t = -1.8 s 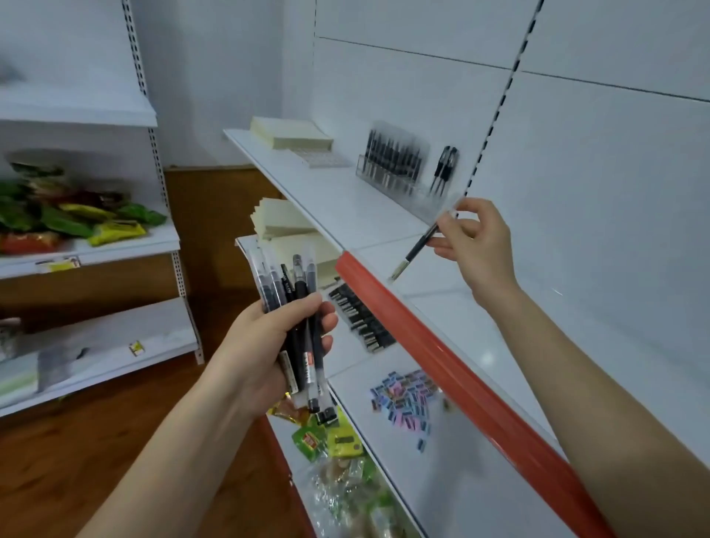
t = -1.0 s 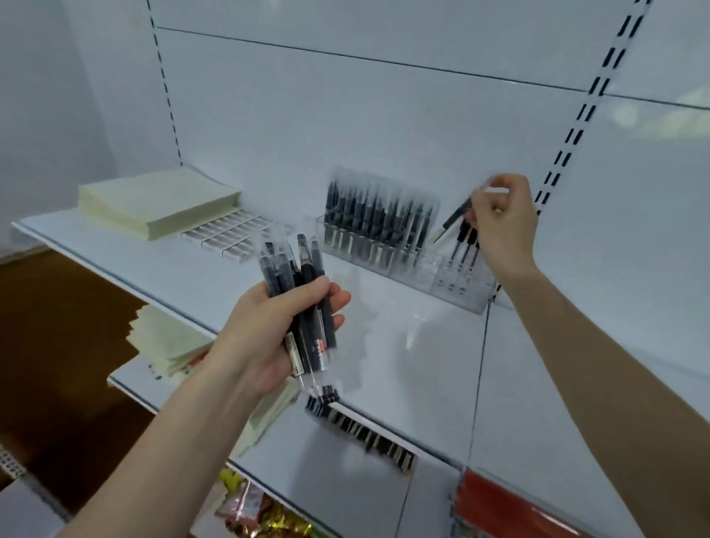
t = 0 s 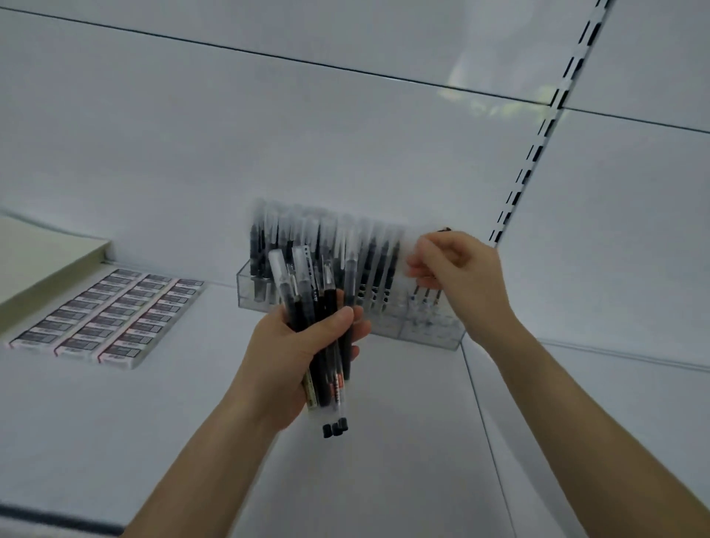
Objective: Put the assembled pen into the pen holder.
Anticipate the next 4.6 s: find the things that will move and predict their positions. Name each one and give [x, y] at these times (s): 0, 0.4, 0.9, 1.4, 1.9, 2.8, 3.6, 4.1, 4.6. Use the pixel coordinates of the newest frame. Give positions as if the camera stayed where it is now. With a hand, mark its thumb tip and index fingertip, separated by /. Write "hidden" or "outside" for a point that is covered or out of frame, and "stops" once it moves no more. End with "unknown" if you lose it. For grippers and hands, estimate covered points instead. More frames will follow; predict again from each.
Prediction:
first bunch of pens: [315, 333] [327, 313] [301, 314] [338, 321] [339, 319] [362, 325] [329, 336] [333, 331] [313, 331]
clear-capped pen: [349, 300] [418, 270] [407, 268] hidden hidden hidden hidden hidden hidden
black-capped gel pen: hidden hidden [328, 317] [374, 326] [492, 246] [462, 275] [462, 275] hidden hidden
black-capped gel pen: hidden hidden hidden hidden [359, 335] [397, 336] [445, 247] [436, 274] hidden
clear-capped pen: hidden hidden hidden hidden hidden [369, 310] [346, 325] [361, 315] [414, 269]
black-capped gel pen: hidden hidden hidden hidden hidden hidden hidden [336, 348] [319, 345]
left hand: [350, 313]/[349, 296] [363, 299]/[365, 289] [332, 293]/[335, 285] [379, 304]/[383, 296] [374, 297]/[379, 298] [404, 308]/[408, 308] [354, 318]/[367, 314] [360, 315]/[367, 303] [343, 304]/[351, 300]
right hand: [419, 241]/[414, 246] [438, 235]/[441, 234] [414, 241]/[414, 244] [387, 272]/[387, 274] [514, 215]/[523, 217] [458, 261]/[453, 277] [458, 206]/[458, 211] [440, 239]/[452, 237] [457, 222]/[452, 230]

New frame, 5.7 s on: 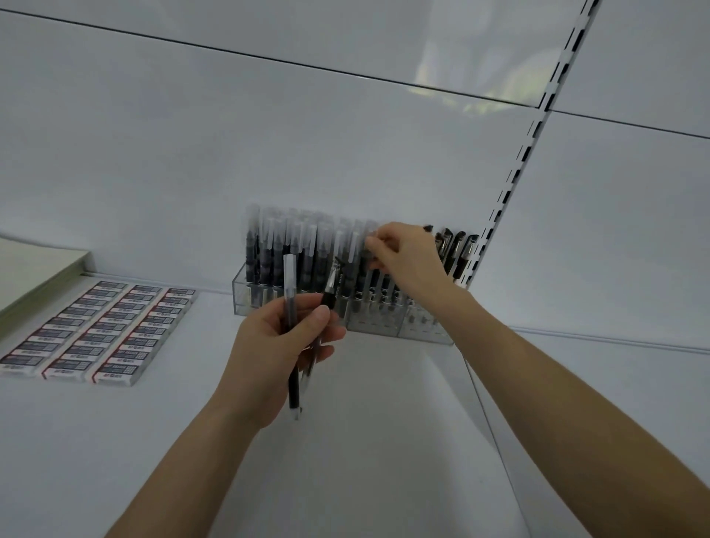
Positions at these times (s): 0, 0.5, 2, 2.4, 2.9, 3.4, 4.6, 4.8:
first bunch of pens: [297, 333] [335, 329] hidden hidden hidden hidden hidden hidden
black-capped gel pen: [321, 327] [363, 324] hidden hidden hidden hidden hidden hidden
clear-capped pen: [292, 331] [335, 326] [398, 311] [426, 251] [384, 261] hidden hidden hidden
left hand: [323, 309]/[329, 296] [366, 307]/[373, 298] [401, 319]/[403, 310] [384, 396]/[346, 340] [365, 408]/[343, 346] [376, 398]/[348, 355] outside outside
right hand: [368, 235]/[368, 249] [377, 270]/[378, 285] [432, 275]/[427, 275] [457, 209]/[457, 212] [389, 217]/[390, 224] [420, 278]/[418, 279] outside outside

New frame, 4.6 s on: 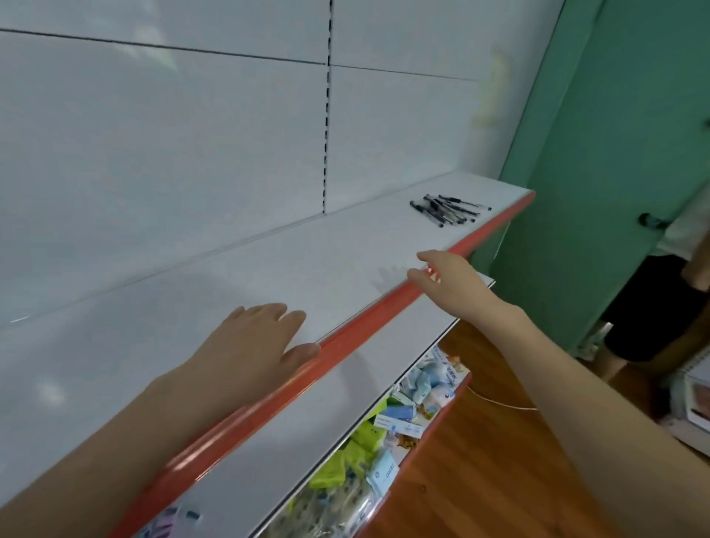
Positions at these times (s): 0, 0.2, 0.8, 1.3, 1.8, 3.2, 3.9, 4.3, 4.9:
second bunch of pens: [433, 211] [433, 211] [433, 211] [433, 211] [435, 210] [477, 208] [513, 432] outside hidden
black-capped gel pen: [465, 203] [465, 203] [465, 203] [465, 203] [466, 203] [482, 180] [430, 286] [189, 407] outside
clear-capped pen: hidden hidden hidden hidden hidden [484, 185] [522, 380] outside hidden
left hand: [317, 349]/[311, 309] [384, 296]/[358, 278] [444, 221]/[426, 219] [453, 208]/[437, 210] [444, 204]/[441, 198] [491, 187]/[487, 191] [518, 370]/[515, 373] outside unknown
right hand: [408, 270]/[416, 250] [442, 240]/[447, 226] [490, 200]/[492, 195] [465, 198]/[462, 196] [458, 197]/[456, 198] [475, 168]/[474, 171] [410, 240]/[409, 232] [152, 347]/[135, 337] outside

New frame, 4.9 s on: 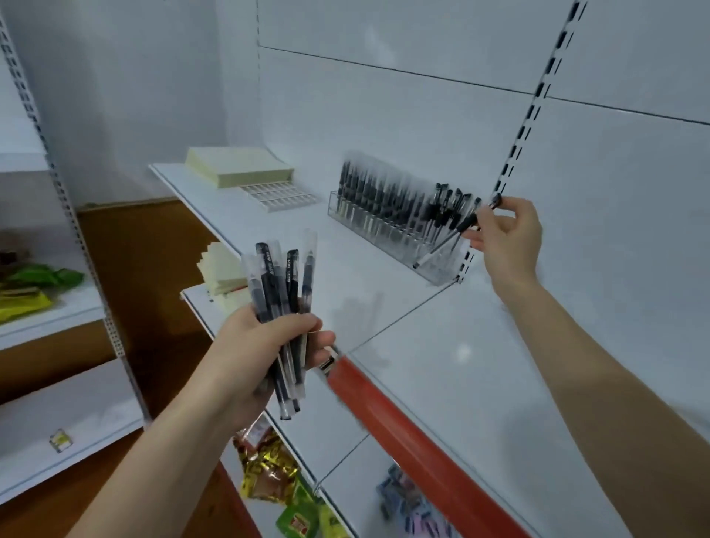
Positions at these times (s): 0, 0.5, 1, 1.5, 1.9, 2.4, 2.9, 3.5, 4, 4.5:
second bunch of pens: [280, 327] [309, 237] [330, 230] [340, 223] [328, 196] [323, 195] [324, 193] [341, 204] [338, 210] [332, 207]
black-capped gel pen: [457, 232] [453, 209] [450, 221] hidden hidden hidden hidden hidden hidden hidden
clear-capped pen: [305, 305] [332, 227] [355, 220] [369, 219] [423, 177] [410, 185] [406, 203] hidden hidden hidden
black-capped gel pen: hidden hidden hidden [350, 223] [338, 197] [335, 196] [340, 194] [359, 204] [464, 202] [462, 207]
clear-capped pen: hidden hidden hidden hidden hidden [340, 184] [341, 183] [362, 195] [358, 203] [354, 201]
clear-capped pen: hidden hidden hidden hidden hidden [332, 184] [333, 184] [353, 195] [350, 205] [343, 201]
clear-capped pen: hidden hidden hidden [334, 220] [323, 195] [318, 193] [318, 191] [336, 202] [332, 210] [325, 206]
left hand: [318, 313]/[321, 313] [330, 236]/[335, 232] [351, 229]/[355, 226] [359, 221]/[367, 220] [345, 193]/[348, 196] [339, 189]/[344, 192] [339, 192]/[345, 188] [357, 202]/[366, 202] [352, 208]/[359, 210] [348, 209]/[352, 203]
right hand: [485, 205]/[496, 200] [474, 187]/[484, 182] [451, 206]/[457, 208] [392, 194]/[390, 197] [446, 156]/[445, 152] [425, 158]/[428, 160] [416, 186]/[419, 188] [381, 182]/[380, 185] [483, 178]/[489, 180] [477, 184]/[482, 184]

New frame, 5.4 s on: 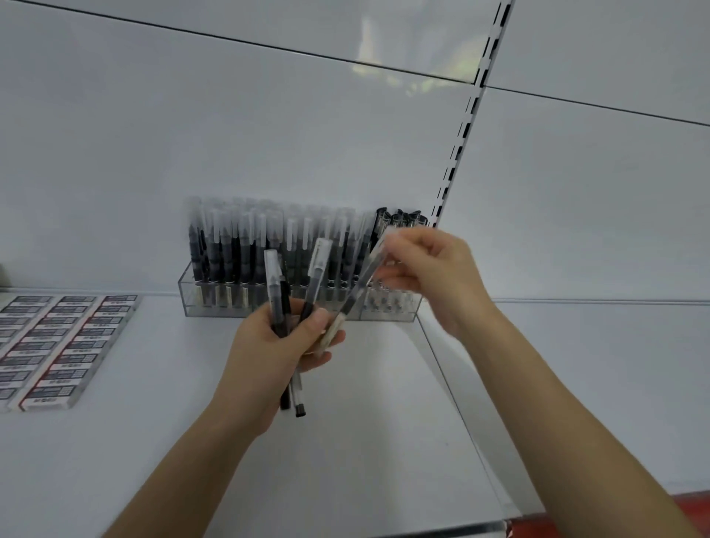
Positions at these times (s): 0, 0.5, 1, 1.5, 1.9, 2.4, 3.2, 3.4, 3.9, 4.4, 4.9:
second bunch of pens: [287, 331] [254, 326] [251, 328] [232, 333] [225, 336] [233, 329] [236, 323] [237, 324] [236, 324] [275, 318] hidden
clear-capped pen: [355, 293] [369, 241] hidden hidden hidden hidden hidden hidden hidden hidden hidden
clear-capped pen: [308, 305] [272, 297] [293, 295] [366, 233] [331, 228] [321, 249] [320, 254] [322, 253] [319, 258] hidden hidden
black-capped gel pen: [292, 342] [254, 322] [255, 323] [239, 319] [241, 323] [256, 311] [260, 306] [262, 305] [261, 309] [303, 301] [437, 233]
clear-capped pen: [278, 329] [244, 331] [244, 329] [227, 336] [219, 337] [227, 330] [232, 325] [232, 325] [233, 325] [273, 318] [286, 334]
left hand: [321, 311]/[326, 308] [283, 306]/[292, 300] [289, 306]/[294, 303] [267, 307]/[278, 310] [247, 308]/[258, 311] [264, 304]/[268, 298] [264, 298]/[266, 290] [264, 298]/[266, 290] [263, 296]/[270, 289] [305, 296]/[309, 288] [309, 301]/[313, 322]
right hand: [385, 236]/[381, 240] [381, 196]/[380, 196] [372, 220]/[372, 232] [407, 183]/[407, 184] [343, 184]/[341, 184] [325, 210]/[325, 214] [319, 209]/[321, 218] [321, 209]/[323, 218] [318, 226]/[321, 232] [324, 244]/[323, 253] [469, 198]/[467, 198]

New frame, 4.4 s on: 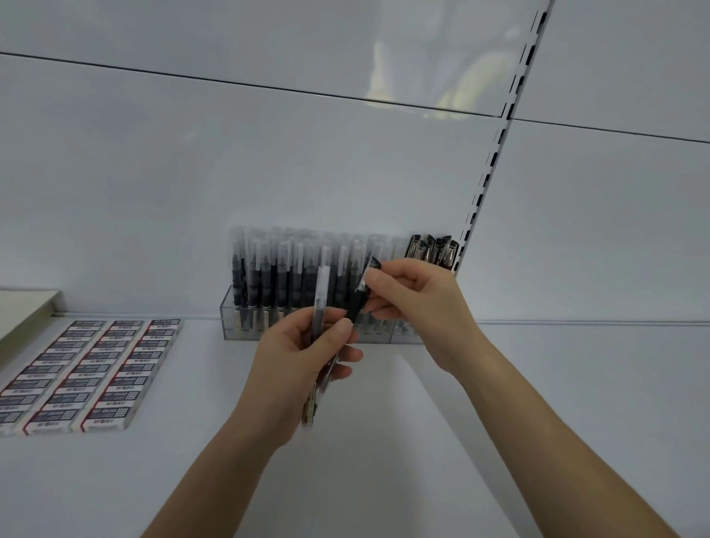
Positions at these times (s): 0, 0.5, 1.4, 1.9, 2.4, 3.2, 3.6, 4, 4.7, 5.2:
black-capped gel pen: [344, 327] [468, 259] [424, 282] hidden hidden hidden hidden hidden hidden hidden
clear-capped pen: [315, 344] [325, 358] [330, 351] [386, 298] [373, 260] hidden hidden hidden hidden hidden
left hand: [345, 322]/[349, 314] [347, 326]/[350, 346] [343, 334]/[351, 328] [356, 358]/[349, 328] [330, 417]/[316, 361] [334, 405]/[324, 369] [453, 459]/[436, 400] outside outside outside
right hand: [363, 272]/[363, 281] [500, 225]/[499, 225] [429, 256]/[432, 261] [415, 254]/[415, 254] [388, 209]/[387, 210] [414, 298]/[414, 302] [575, 369]/[584, 347] outside outside outside

